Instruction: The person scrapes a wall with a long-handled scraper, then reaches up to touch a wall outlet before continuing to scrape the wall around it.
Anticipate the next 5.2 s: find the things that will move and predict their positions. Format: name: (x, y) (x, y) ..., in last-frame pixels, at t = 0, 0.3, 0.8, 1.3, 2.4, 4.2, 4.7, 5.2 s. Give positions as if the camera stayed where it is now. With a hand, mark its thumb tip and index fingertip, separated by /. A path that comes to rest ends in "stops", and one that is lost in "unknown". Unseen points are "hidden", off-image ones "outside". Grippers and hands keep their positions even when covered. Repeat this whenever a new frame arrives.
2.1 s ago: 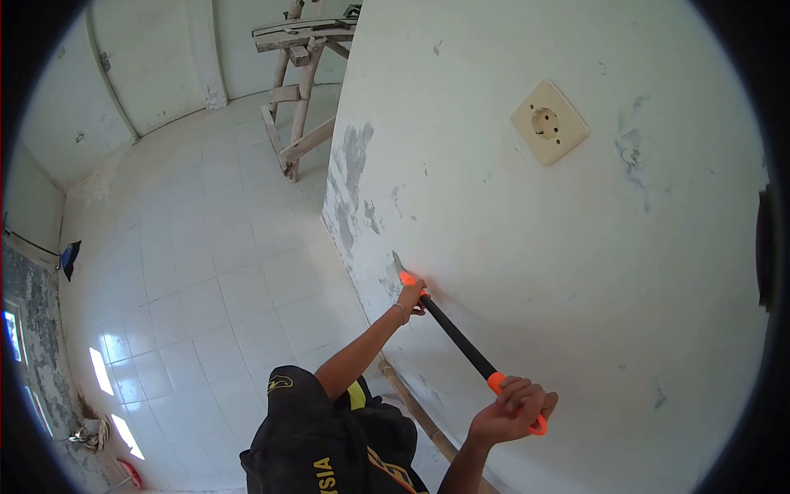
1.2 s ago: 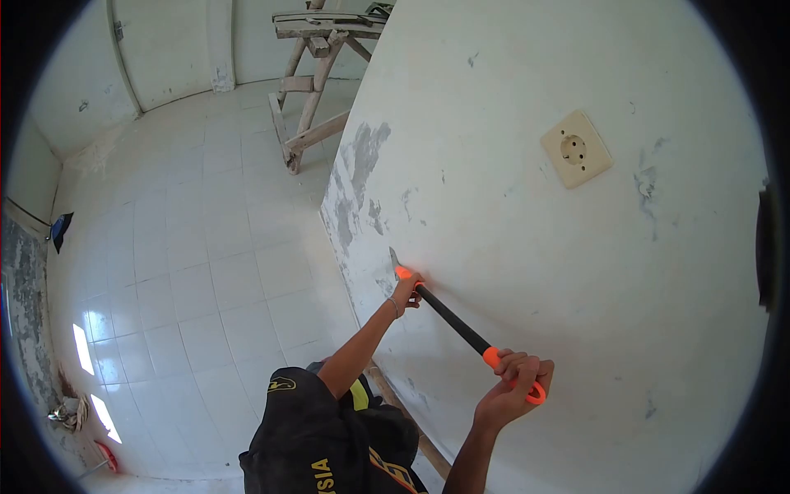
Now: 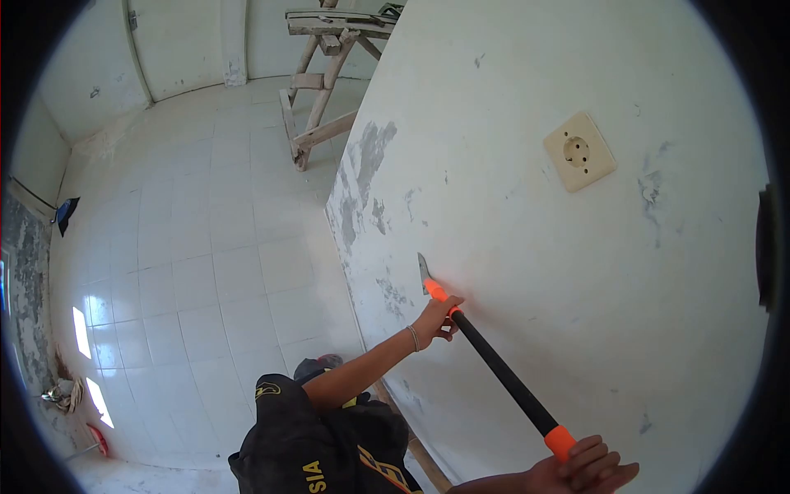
long-handled orange and black scraper: (489, 356) (480, 353) (477, 350) (449, 340) (565, 420) (472, 399) (450, 382) (448, 390)
left hand: (458, 298)/(454, 309) (449, 291)/(445, 304) (445, 295)/(441, 306) (427, 295)/(425, 305) (533, 343)/(523, 347) (494, 400)/(481, 380) (475, 372)/(461, 357) (473, 375)/(459, 361)
right hand: (623, 462)/(593, 471) (605, 450)/(577, 458) (596, 433)/(570, 445) (538, 395)/(524, 408) unknown

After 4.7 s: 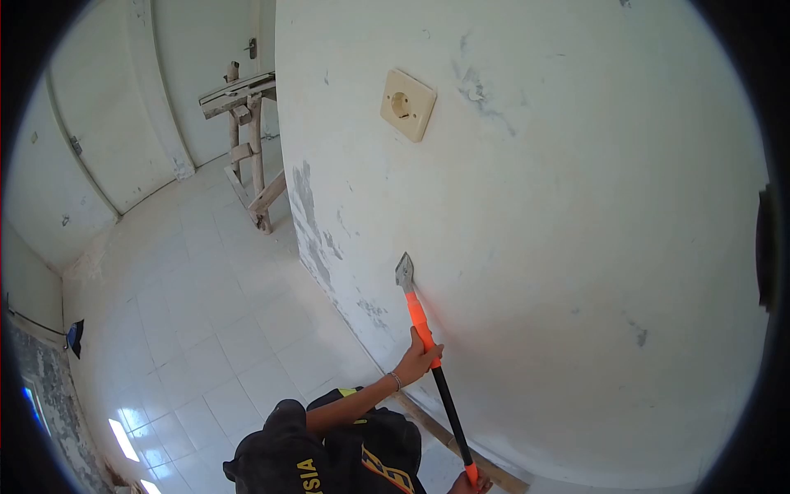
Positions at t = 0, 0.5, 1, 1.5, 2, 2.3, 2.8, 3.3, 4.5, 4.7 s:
long-handled orange and black scraper: (437, 368) (440, 377) (443, 373) (456, 378) (455, 354) (490, 423) (497, 417) (516, 405) (507, 299) (513, 290)
left hand: (446, 349)/(429, 340) (445, 352)/(430, 345) (452, 353)/(440, 340) (466, 353)/(452, 336) (470, 320)/(456, 306) (504, 415)/(499, 391) (527, 406)/(526, 391) (544, 397)/(549, 382) (504, 240)/(521, 255) (505, 224)/(523, 239)
right hand: (488, 478)/(479, 488) (479, 481)/(470, 492) (475, 477)/(468, 487) (488, 488)/outside (490, 481)/(490, 472) outside (464, 484)/(460, 486) (482, 485)/(468, 488) (508, 451)/(494, 447) (517, 450)/(503, 448)

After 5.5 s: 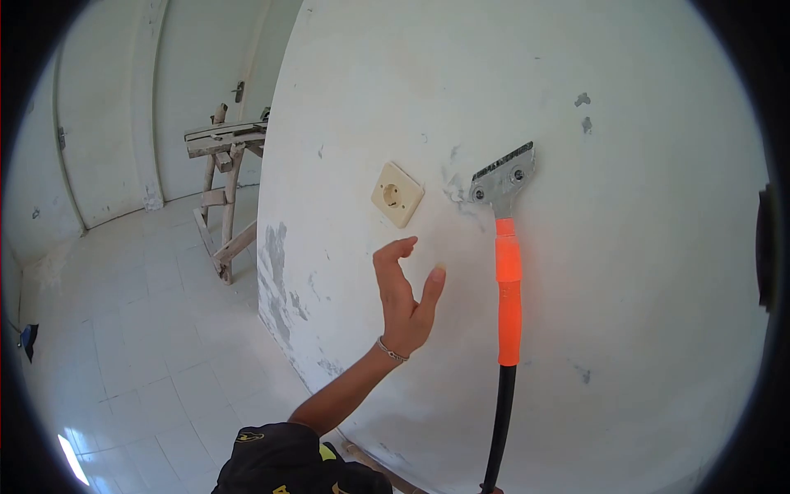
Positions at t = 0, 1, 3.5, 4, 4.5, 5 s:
long-handled orange and black scraper: (509, 358) (514, 375) hidden hidden (306, 220) (368, 177)
left hand: (435, 270)/(415, 240) (431, 221)/(424, 192) unknown
right hand: (494, 490)/outside outside unknown

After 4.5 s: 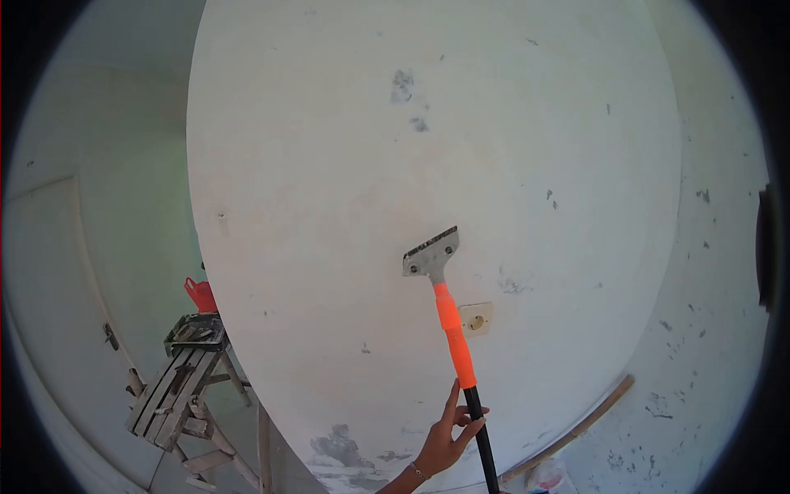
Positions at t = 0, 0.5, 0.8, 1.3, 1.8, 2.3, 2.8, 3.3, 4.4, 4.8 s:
long-handled orange and black scraper: (469, 385) (500, 325) (504, 293) (508, 289) (506, 279) (505, 280) (507, 282) (488, 302) (448, 321) (446, 317)
left hand: (481, 423)/(455, 384) (537, 389)/(503, 356) (548, 360)/(516, 330) (554, 351)/(522, 322) (550, 342)/(515, 315) (548, 342)/(514, 315) (551, 343)/(518, 315) (532, 359)/(496, 332) (493, 379)/(456, 352) (490, 374)/(453, 345)
right hand: (502, 491)/outside (555, 437)/(551, 458) (573, 411)/(561, 431) (579, 405)/(568, 424) (576, 399)/(562, 419) (576, 398)/(564, 421) (576, 399)/(559, 425) (563, 410)/(551, 433) (532, 430)/(520, 450) (529, 428)/(516, 444)

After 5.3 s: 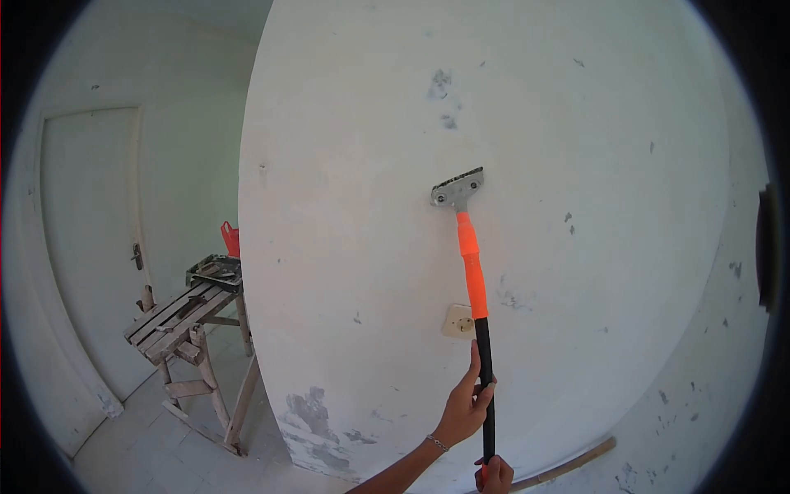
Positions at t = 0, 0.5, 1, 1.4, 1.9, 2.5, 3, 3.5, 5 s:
long-handled orange and black scraper: (480, 319) (483, 298) (492, 310) (489, 297) (488, 277) (489, 316) (516, 317) hidden (473, 413)
left hand: (492, 387)/(470, 345) (501, 373)/(477, 329) (508, 376)/(487, 332) (506, 369)/(482, 324) (506, 356)/(483, 310) (498, 385)/(481, 343) (523, 395)/(505, 359) unknown
right hand: (497, 454)/(481, 467) (517, 446)/(498, 457) (518, 449)/(498, 462) (515, 442)/(489, 461) (517, 432)/(488, 451) (495, 472)/(477, 472) (509, 474)/(494, 467) unknown

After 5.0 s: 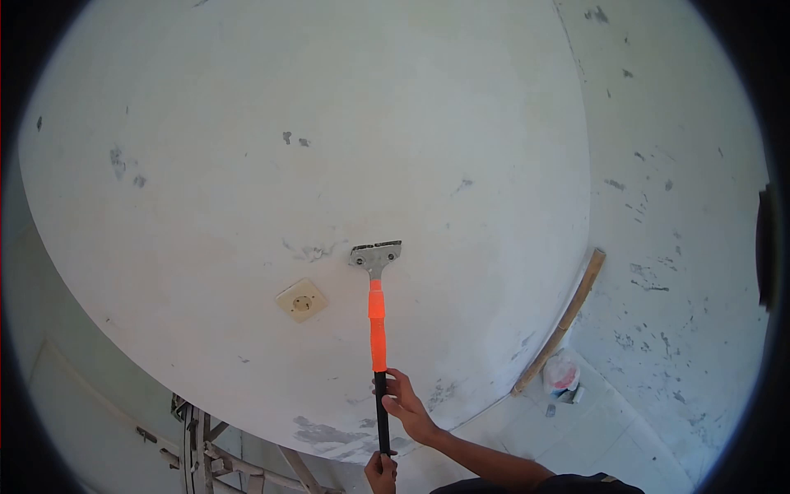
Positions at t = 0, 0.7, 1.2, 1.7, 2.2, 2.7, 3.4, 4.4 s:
long-handled orange and black scraper: (380, 370) (374, 360) (369, 342) (398, 339) (387, 367) (402, 358) (425, 343) (451, 326)
left hand: (382, 453)/(393, 457) (353, 470)/(360, 474) (337, 452)/(343, 460) (349, 449)/(351, 455) (325, 465)/(336, 475) (322, 456)/(325, 464) (339, 452)/(340, 462) (367, 440)/(366, 445)
right hand: (387, 396)/(386, 373) (378, 360)/(378, 339) (377, 339)/(378, 318) (410, 332)/(406, 318) (396, 362)/(393, 351) (414, 352)/(409, 345) (430, 342)/(424, 335) (457, 325)/(447, 321)

